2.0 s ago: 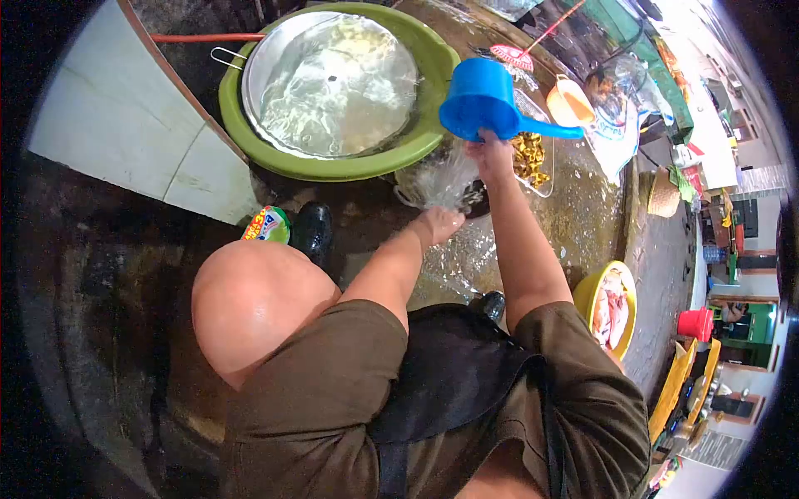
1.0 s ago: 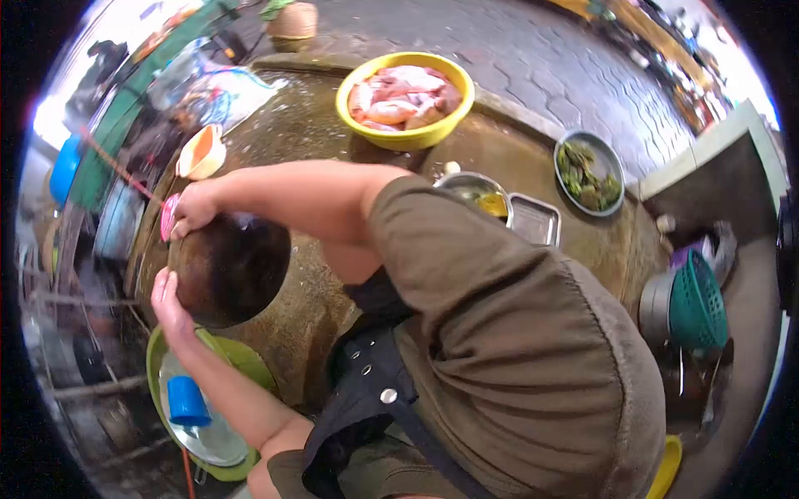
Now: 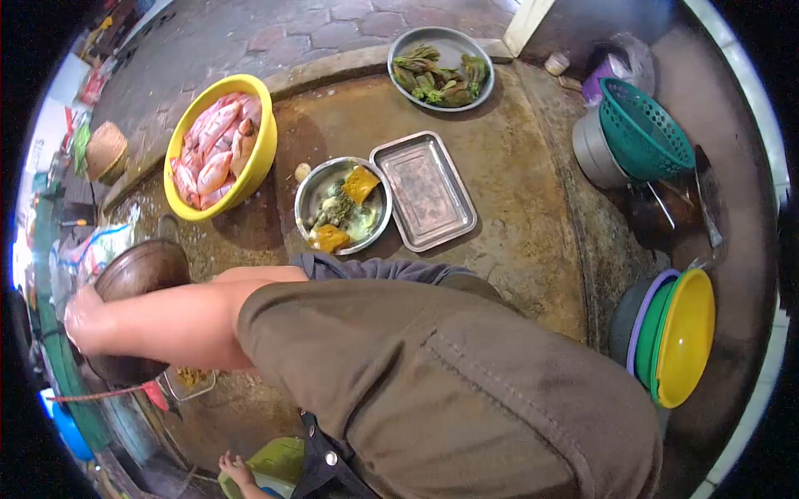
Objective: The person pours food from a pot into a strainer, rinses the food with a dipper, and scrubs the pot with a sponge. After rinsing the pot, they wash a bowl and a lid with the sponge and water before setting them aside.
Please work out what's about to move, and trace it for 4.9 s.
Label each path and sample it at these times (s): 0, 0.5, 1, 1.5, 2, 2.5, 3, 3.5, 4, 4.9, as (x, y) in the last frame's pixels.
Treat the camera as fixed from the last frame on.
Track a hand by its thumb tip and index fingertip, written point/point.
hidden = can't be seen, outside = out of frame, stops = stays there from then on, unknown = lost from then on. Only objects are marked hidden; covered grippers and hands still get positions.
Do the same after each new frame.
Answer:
dark metal pot with handles: (137, 306) (437, 2) (656, 126) (667, 109) stops
left hand: (238, 459)/(228, 453) (241, 456)/(233, 452) (244, 457)/(227, 451) (232, 460)/(225, 457) outside outside outside outside outside unknown
right hand: (88, 338)/(86, 328) outside (647, 100)/(651, 102) (610, 115)/(614, 111) (340, 187)/(324, 181) (248, 233)/(232, 231) (260, 232)/(247, 232) (248, 245)/(236, 246) (221, 267)/(211, 270) outside

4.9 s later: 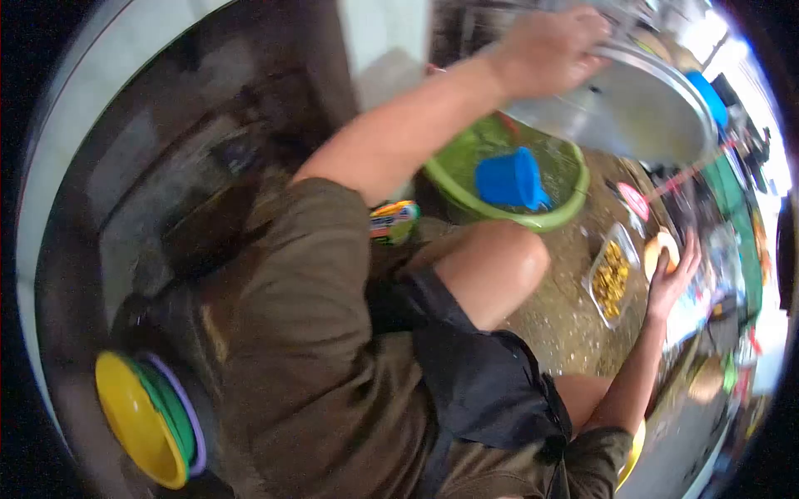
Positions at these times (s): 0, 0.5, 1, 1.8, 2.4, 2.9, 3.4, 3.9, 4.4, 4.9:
large round steel lid: (605, 100) (565, 150) (493, 128) (115, 337) (147, 443) (147, 442) (135, 406) stops
long-handled wire mesh strainer: (449, 85) (449, 85) (449, 85) (449, 85) (449, 85) (449, 85) (449, 85) (449, 85) (507, 166) (515, 177)
left hand: (603, 68)/(599, 43) (540, 93)/(517, 70) (277, 160)/(230, 135) (118, 419)/(120, 420) (169, 436)/(169, 442) (173, 425)/(170, 433) (378, 192)/(381, 180) (481, 165)/(477, 163) (492, 148)/(490, 142) (484, 168)/(481, 166)
right hand: (670, 253)/(690, 233) (611, 302)/(619, 277) (597, 303)/(605, 280) (594, 318)/(597, 294) (597, 317)/(597, 294) (594, 320)/(594, 295) (581, 301)/(583, 274) (585, 292)/(585, 267) (593, 311)/(593, 290) (583, 317)/(583, 294)

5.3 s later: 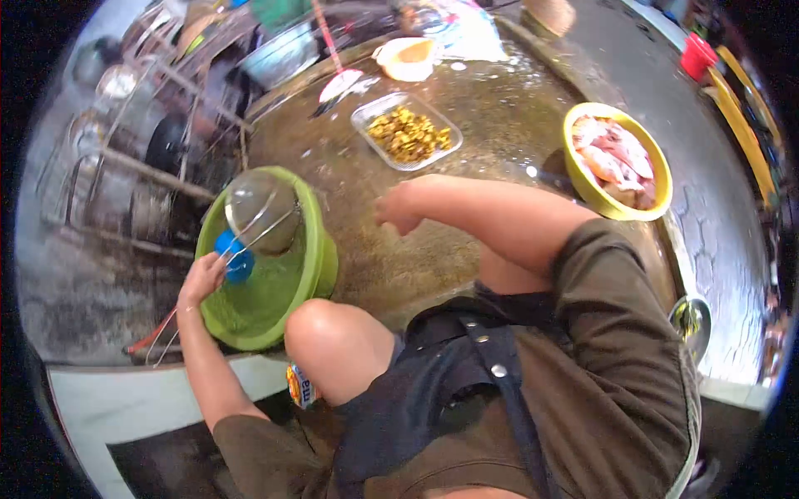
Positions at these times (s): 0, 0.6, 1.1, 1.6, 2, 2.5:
long-handled wire mesh strainer: (256, 222) (213, 58) (377, 103) (575, 26) hidden hidden
left hand: (224, 259)/(222, 272) (222, 89)/(229, 93) (319, 103)/(327, 99) (405, 152)/(405, 154) (417, 176)/(413, 178) (414, 179)/(410, 183)
right hand: (404, 233)/(381, 227) (336, 205)/(328, 152) (432, 127)/(431, 122) (671, 181)/(671, 172) unknown

